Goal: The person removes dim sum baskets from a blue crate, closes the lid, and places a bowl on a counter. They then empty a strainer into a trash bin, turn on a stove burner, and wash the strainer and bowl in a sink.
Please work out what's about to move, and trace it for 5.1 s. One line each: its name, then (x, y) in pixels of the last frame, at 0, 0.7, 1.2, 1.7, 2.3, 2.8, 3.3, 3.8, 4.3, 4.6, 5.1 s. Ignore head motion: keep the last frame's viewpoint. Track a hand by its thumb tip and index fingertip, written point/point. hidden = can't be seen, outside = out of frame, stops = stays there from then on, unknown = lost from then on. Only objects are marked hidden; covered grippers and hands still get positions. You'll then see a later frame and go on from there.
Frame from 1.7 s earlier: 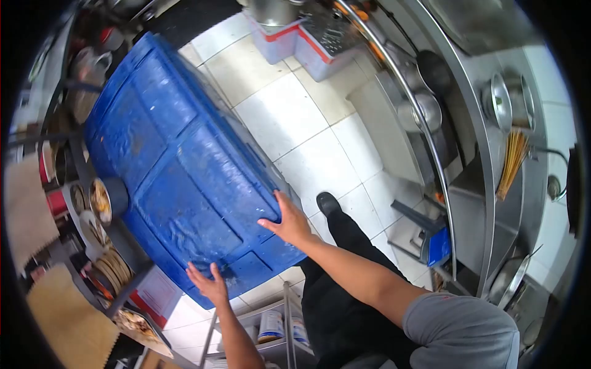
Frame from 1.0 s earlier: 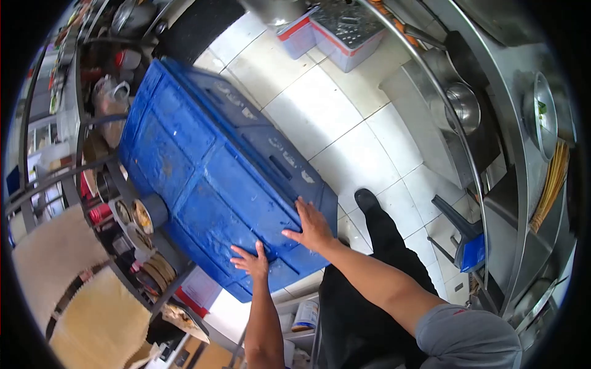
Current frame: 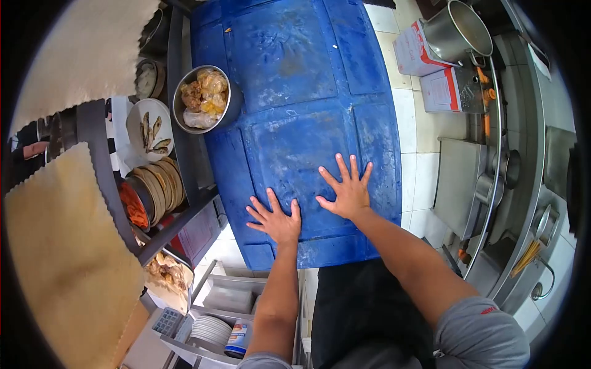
blue crate lid: (297, 115) (302, 125) (306, 132) (306, 131) (301, 139) (326, 168) (344, 176) (353, 169) (354, 168) (355, 167) (353, 175)
right hand: (322, 198)/(322, 169) (326, 195)/(332, 167) (395, 201)/(403, 193) (394, 235)/(398, 231) (407, 231)/(394, 233) (448, 223)/(434, 220) (468, 207)/(456, 201) (475, 196)/(464, 193) (473, 197)/(464, 194) (473, 197)/(463, 193) (468, 200)/(458, 196)

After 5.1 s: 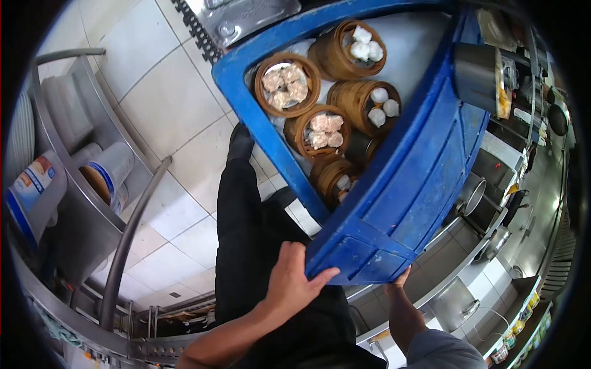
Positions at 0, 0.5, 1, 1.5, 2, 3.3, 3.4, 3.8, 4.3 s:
blue crate lid: (417, 171) (405, 126) (411, 99) (377, 77) (399, 10) (372, 30) (374, 30) (394, 34) (380, 30)
left hand: (336, 271)/(306, 255) (299, 180)/(267, 157) (284, 126)/(259, 111) (297, 91)/(257, 83) (296, 12)/(237, 20) (284, 55)/(248, 64) (287, 58)/(250, 65) (312, 87)/(270, 86) (287, 66)/(247, 64)
right hand: (413, 264)/(399, 255) (394, 256)/(376, 245) (374, 249)/(354, 238) (370, 257)/(356, 257) (365, 270)/(359, 261) (358, 248)/(356, 246) stops

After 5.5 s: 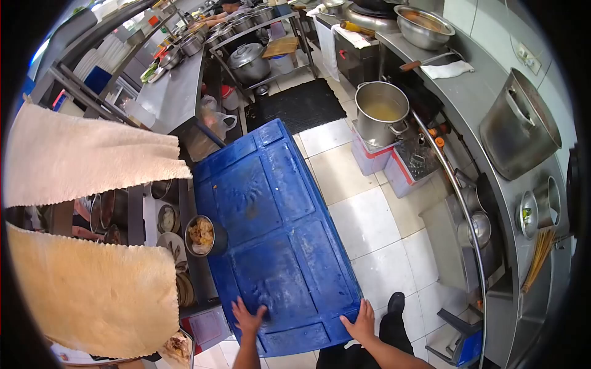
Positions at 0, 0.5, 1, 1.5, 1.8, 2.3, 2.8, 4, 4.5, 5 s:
blue crate lid: (268, 235) (263, 241) (275, 245) stops
metal bowl of food: (205, 236) (205, 236) (212, 253) (289, 361) outside outside outside outside stops
left hand: (266, 308)/(240, 297) (238, 284)/(216, 275) (230, 267)/(220, 271) outside outside unknown
right hand: (344, 318)/(367, 301) (338, 313)/(362, 297) (337, 313)/(362, 296) (398, 305)/(404, 301) (446, 296)/(443, 295) (402, 343)/(394, 329) (433, 362)/(432, 355) outside outside/(262, 363) outside

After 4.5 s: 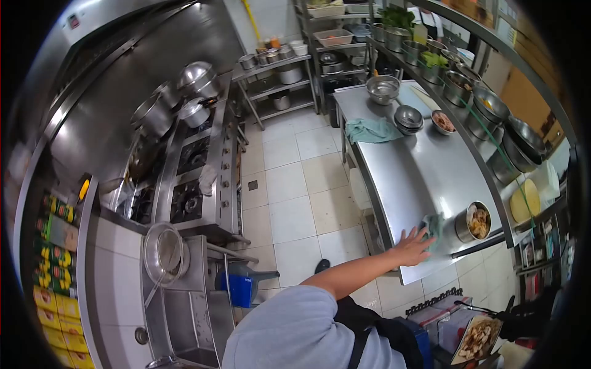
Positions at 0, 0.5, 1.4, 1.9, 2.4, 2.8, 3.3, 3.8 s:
green cloth: (431, 228) (426, 244) stops
gray rag: (207, 178) (207, 178) (207, 178) (207, 178) (206, 170) (214, 160) (214, 125) (271, 121)
left hand: (426, 253)/(430, 237) (284, 285)/(277, 282) (254, 223)/(253, 225) (226, 183)/(220, 184) (211, 177)/(203, 178) (214, 162)/(211, 165) (211, 127)/(216, 132) (190, 204)/(182, 210)
right hand: (414, 350)/(413, 349) (403, 306)/(402, 303) (349, 209)/(348, 213) (338, 165)/(338, 169) (330, 155)/(332, 159) (297, 122)/(298, 124) (220, 108)/(218, 111) (269, 122)/(271, 123)

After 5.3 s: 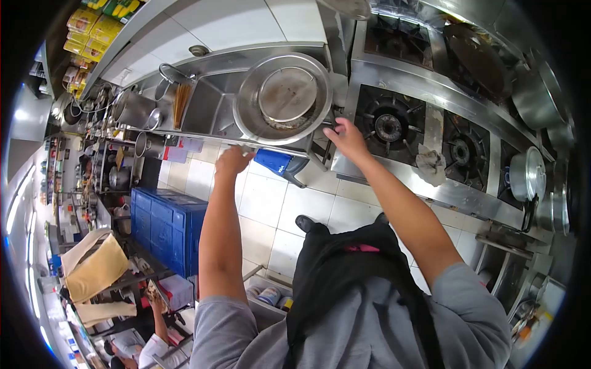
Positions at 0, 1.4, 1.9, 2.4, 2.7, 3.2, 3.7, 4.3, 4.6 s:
long-handled mesh strainer: (287, 95) (235, 82) (217, 100) (181, 123) (173, 195) (218, 305) outside outside outside
perforated steel colander bowl: (283, 100) (232, 81) (238, 76) (205, 120) (207, 177) (246, 262) (284, 342) outside outside
left hand: (253, 156)/(244, 155) (178, 162)/(182, 136) (166, 179)/(167, 152) (168, 218)/(161, 200) (207, 285)/(191, 272) (305, 346)/(288, 345) outside outside outside
right hand: (327, 132)/(339, 122) (256, 62)/(252, 50) (262, 55)/(256, 44) (225, 104)/(219, 93) (220, 155)/(211, 146) (255, 237)/(241, 231) (268, 333)/(258, 336) outside outside

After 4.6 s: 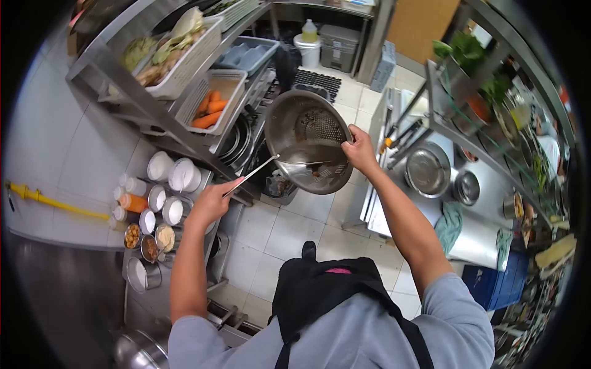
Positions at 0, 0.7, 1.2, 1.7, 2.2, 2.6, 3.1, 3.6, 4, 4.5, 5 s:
long-handled mesh strainer: (312, 155) (273, 135) (271, 144) (271, 145) (280, 172) (254, 275) (289, 352) (318, 320) (316, 321) (319, 316) (320, 313)
perforated steel colander bowl: (309, 142) (277, 133) (276, 140) (276, 135) (289, 168) (258, 281) (294, 348) (316, 316) (313, 316) (315, 312) (317, 309)
left hand: (230, 196)/(244, 178) (233, 165)/(244, 151) (255, 158)/(259, 149) (266, 160)/(266, 157) (263, 223)/(262, 218) (279, 310)/(285, 305) (322, 344)/(323, 341) (325, 304)/(323, 300) (320, 307)/(319, 303) (322, 303)/(322, 298) (324, 299)/(323, 294)
right hand: (348, 143)/(347, 139) (295, 123)/(292, 118) (282, 129)/(278, 125) (276, 131)/(272, 128) (312, 150)/(309, 144) (268, 244)/(255, 241) (214, 327)/(218, 323) (194, 319)/(193, 316) (190, 317)/(198, 318) (190, 319)/(198, 320) (190, 315)/(191, 317)

